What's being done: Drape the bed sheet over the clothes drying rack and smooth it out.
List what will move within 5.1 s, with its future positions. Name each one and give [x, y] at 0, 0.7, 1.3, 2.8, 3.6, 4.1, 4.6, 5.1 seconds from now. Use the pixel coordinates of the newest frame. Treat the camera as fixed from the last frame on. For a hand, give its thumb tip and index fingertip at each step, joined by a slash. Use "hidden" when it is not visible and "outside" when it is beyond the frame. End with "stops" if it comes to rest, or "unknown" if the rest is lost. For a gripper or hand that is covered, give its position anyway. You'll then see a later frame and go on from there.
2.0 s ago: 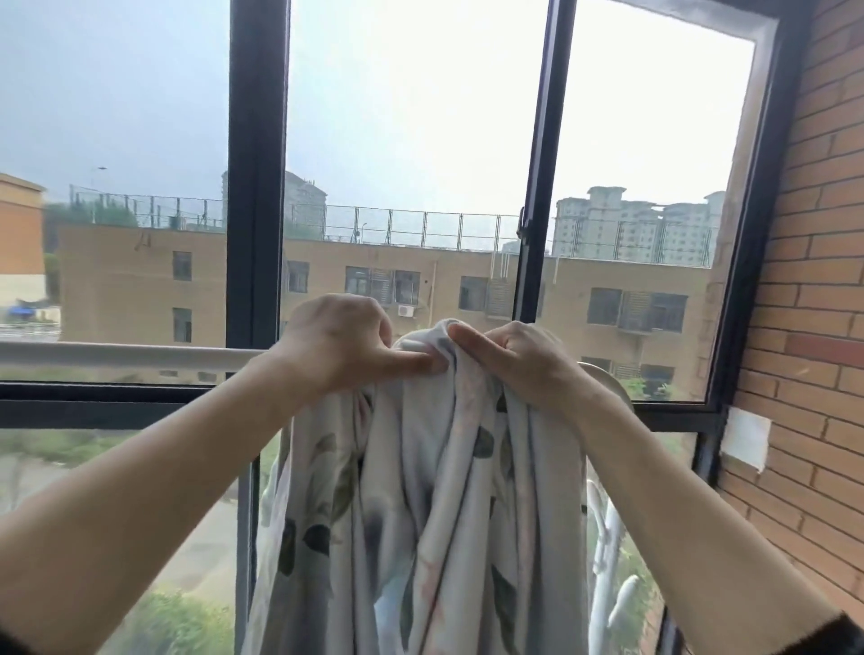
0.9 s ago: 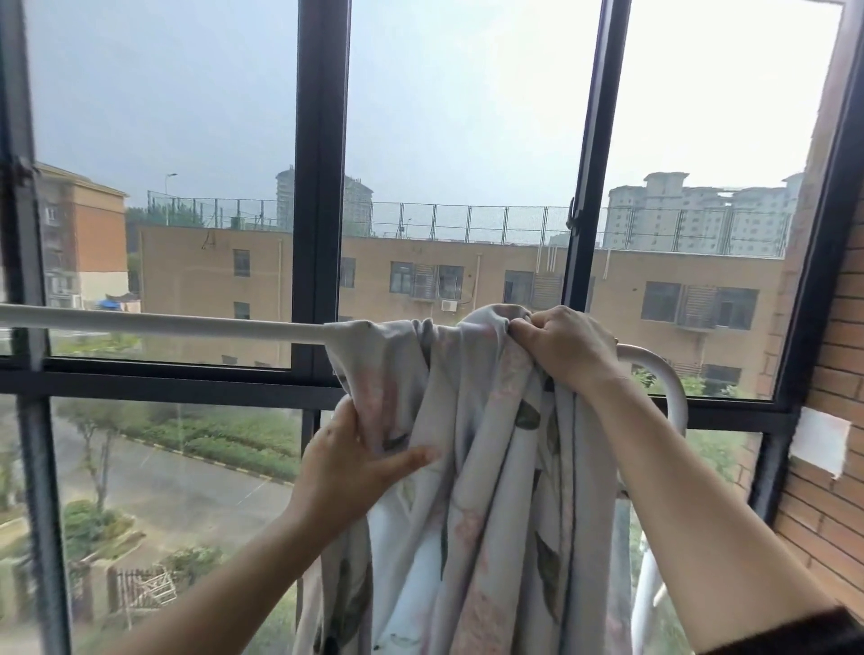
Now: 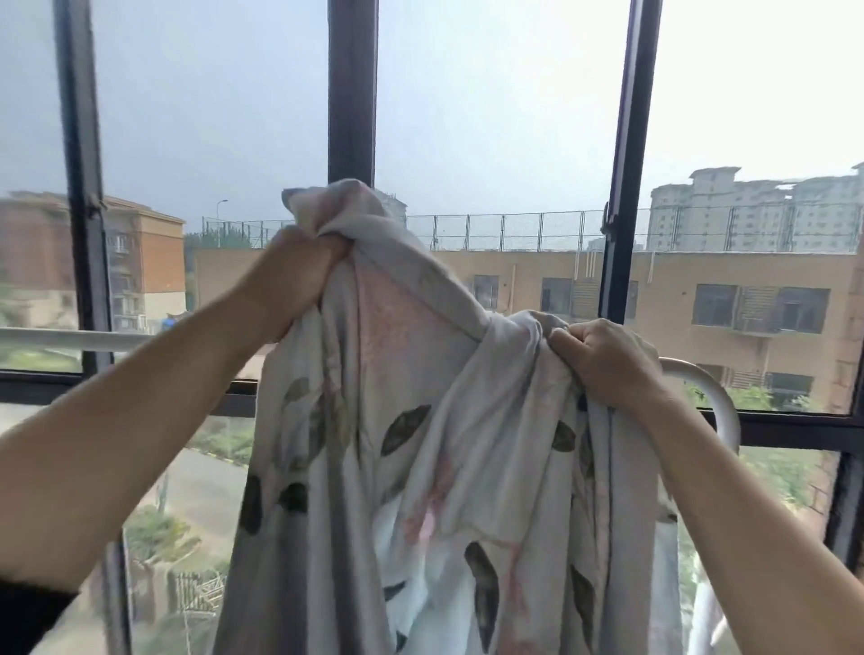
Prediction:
floral bed sheet: [439, 466] [463, 471] [503, 487] [462, 474] [435, 472] [431, 472] [442, 483] [440, 486]
left hand: [355, 236]/[369, 245] [398, 324]/[336, 313] [466, 373]/[417, 358] [435, 307]/[390, 327] [351, 277]/[345, 309] [310, 338]/[288, 319] [353, 426]/[329, 425] [282, 380]/[279, 406]
right hand: [549, 328]/[574, 365] [550, 321]/[567, 362] [553, 321]/[565, 363] [553, 320]/[570, 356] [389, 348]/[378, 335] [400, 348]/[392, 333] [405, 349]/[397, 338] [415, 348]/[405, 338]

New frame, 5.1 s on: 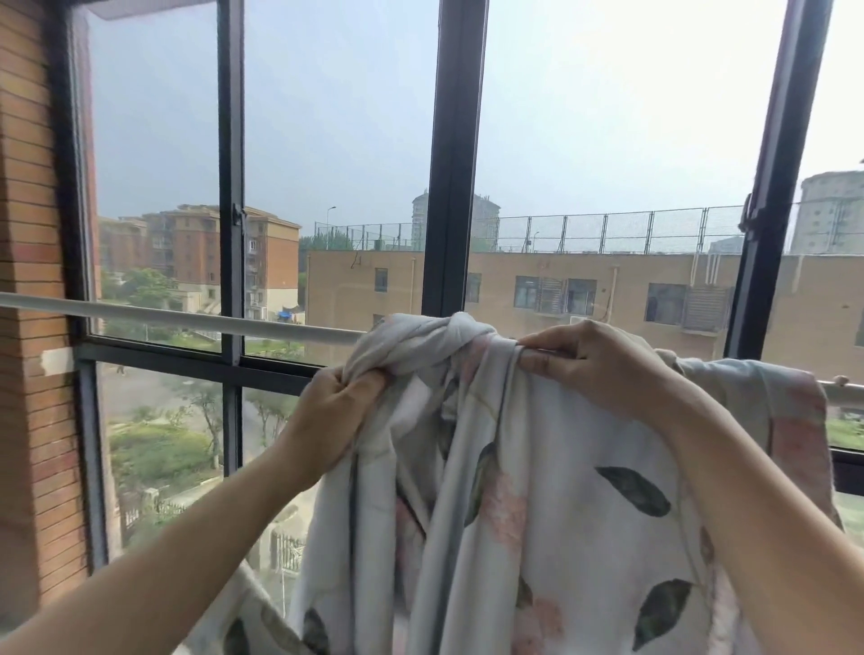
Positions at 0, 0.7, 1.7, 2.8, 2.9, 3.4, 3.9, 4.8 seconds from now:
floral bed sheet: [540, 500] [533, 469] [449, 475] [445, 443] [436, 441] [387, 451] [359, 462] [395, 444]
left hand: [388, 372]/[381, 398] [415, 310]/[376, 333] [306, 399]/[302, 360] [335, 322]/[328, 325] [328, 321]/[321, 323] [303, 300]/[286, 267] [276, 451]/[275, 429] [313, 321]/[300, 323]
right hand: [518, 351]/[507, 339] [531, 337]/[530, 345] [389, 324]/[410, 342] [498, 309]/[506, 336] [471, 302]/[482, 325] [330, 305]/[356, 328] [333, 307]/[361, 341] [423, 282]/[437, 317]

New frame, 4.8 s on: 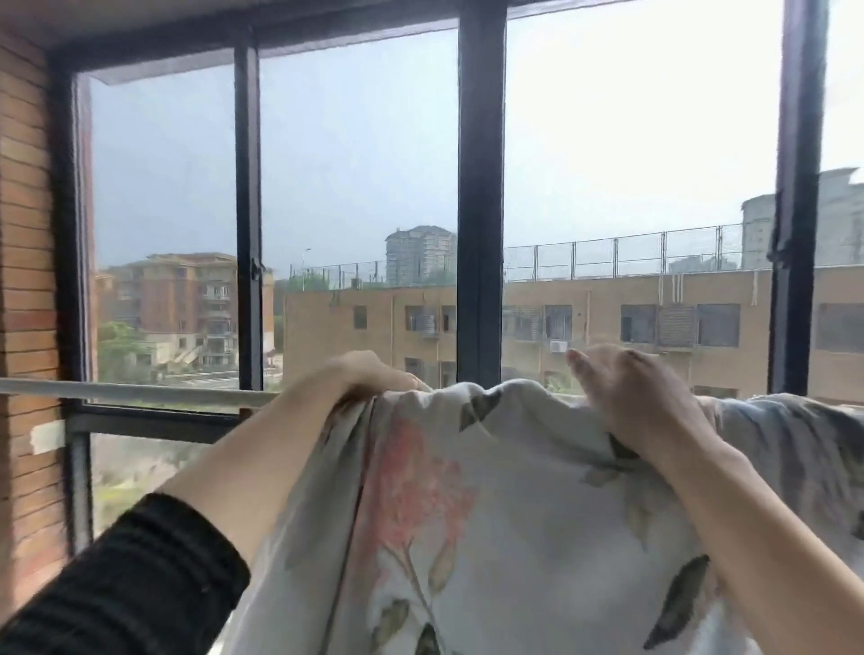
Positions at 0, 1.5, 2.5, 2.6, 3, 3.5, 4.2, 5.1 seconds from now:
floral bed sheet: [553, 527] [473, 564] [473, 529] [465, 533] [410, 541] [396, 544] [350, 529] [288, 532]
left hand: [424, 390]/[395, 391] [342, 507]/[341, 536] [341, 359]/[324, 386] [334, 355]/[324, 380] [293, 343]/[292, 348] [275, 547]/[255, 497] [259, 350]/[222, 374] [167, 384]/[159, 362]
right hand: [572, 347]/[580, 381] [422, 383]/[465, 421] [415, 355]/[420, 356] [364, 365]/[375, 357] [324, 386]/[342, 392] [325, 387]/[343, 391] [389, 362]/[409, 389] [238, 389]/[259, 389]

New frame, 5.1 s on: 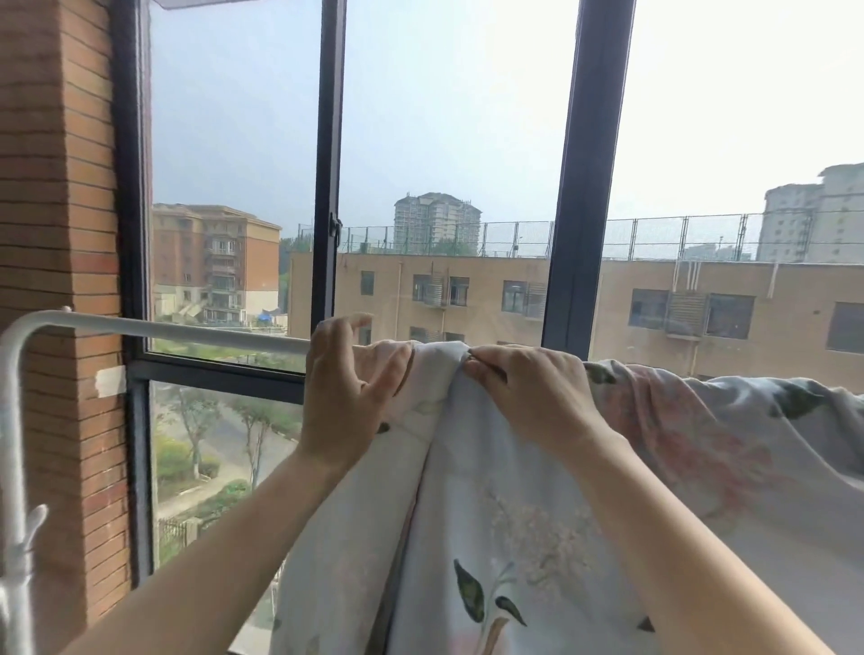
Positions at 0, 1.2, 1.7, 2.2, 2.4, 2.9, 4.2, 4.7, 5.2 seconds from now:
floral bed sheet: [553, 513] [524, 476] [472, 492] [469, 513] [474, 506] [422, 462] [353, 491] [331, 471] [395, 475]
left hand: [409, 345]/[376, 319] [403, 318]/[380, 336] [369, 303]/[362, 314] [355, 442]/[285, 375] [332, 442]/[315, 457] [291, 259]/[288, 289] [243, 451]/[258, 411] [196, 307]/[207, 313] [308, 303]/[284, 323]
right hand: [468, 355]/[468, 356] [557, 336]/[560, 360] [406, 342]/[405, 343] [399, 345]/[400, 340] [403, 343]/[396, 333] [423, 329]/[434, 343] [344, 331]/[364, 353] [351, 334]/[375, 353] [446, 325]/[458, 355]

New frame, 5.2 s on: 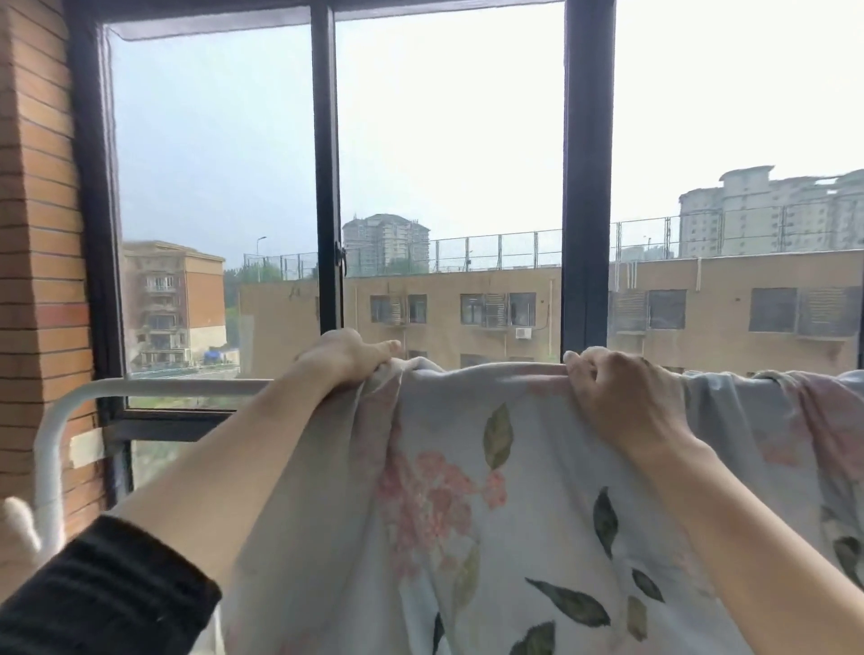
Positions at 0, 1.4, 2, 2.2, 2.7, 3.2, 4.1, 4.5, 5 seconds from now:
floral bed sheet: [540, 513] [463, 509] [509, 523] [478, 536] [452, 528] [437, 479] [428, 522] [436, 524] [406, 506]
left hand: [398, 340]/[362, 363] [282, 305]/[281, 314] [322, 325]/[300, 356] [295, 321]/[291, 337] [323, 500]/[252, 403] [271, 269]/[267, 291] [278, 338]/[280, 350] [212, 347]/[192, 346] [234, 321]/[238, 333]
right hand: [575, 349]/[582, 378] [494, 362]/[511, 384] [463, 356]/[463, 359] [376, 378]/[392, 389] [378, 378]/[395, 392] [436, 363]/[453, 381] [366, 383]/[381, 382] [377, 382]/[385, 373] [376, 380]/[385, 382]

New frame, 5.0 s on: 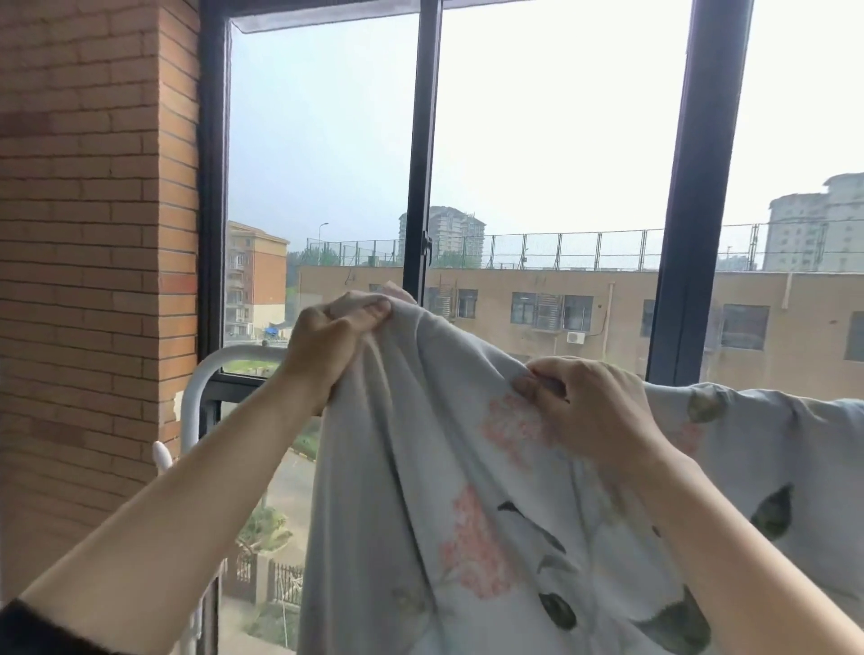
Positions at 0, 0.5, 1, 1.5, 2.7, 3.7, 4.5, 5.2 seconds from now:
floral bed sheet: [560, 500] [581, 518] [541, 530] [409, 615] [386, 541] [374, 499] [464, 521] [372, 501]
left hand: [387, 301]/[389, 313] [364, 325]/[358, 331] [318, 403]/[298, 378] [163, 460]/[181, 442] [189, 351]/[193, 344] [305, 334]/[328, 348] [419, 325]/[422, 347] [305, 388]/[308, 384]
right hand: [517, 371]/[519, 374] [542, 365]/[565, 392] [523, 379]/[519, 373] [318, 429]/[345, 390] [308, 401]/[290, 425] [348, 378]/[336, 384] [433, 362]/[423, 361] [326, 384]/[314, 390]

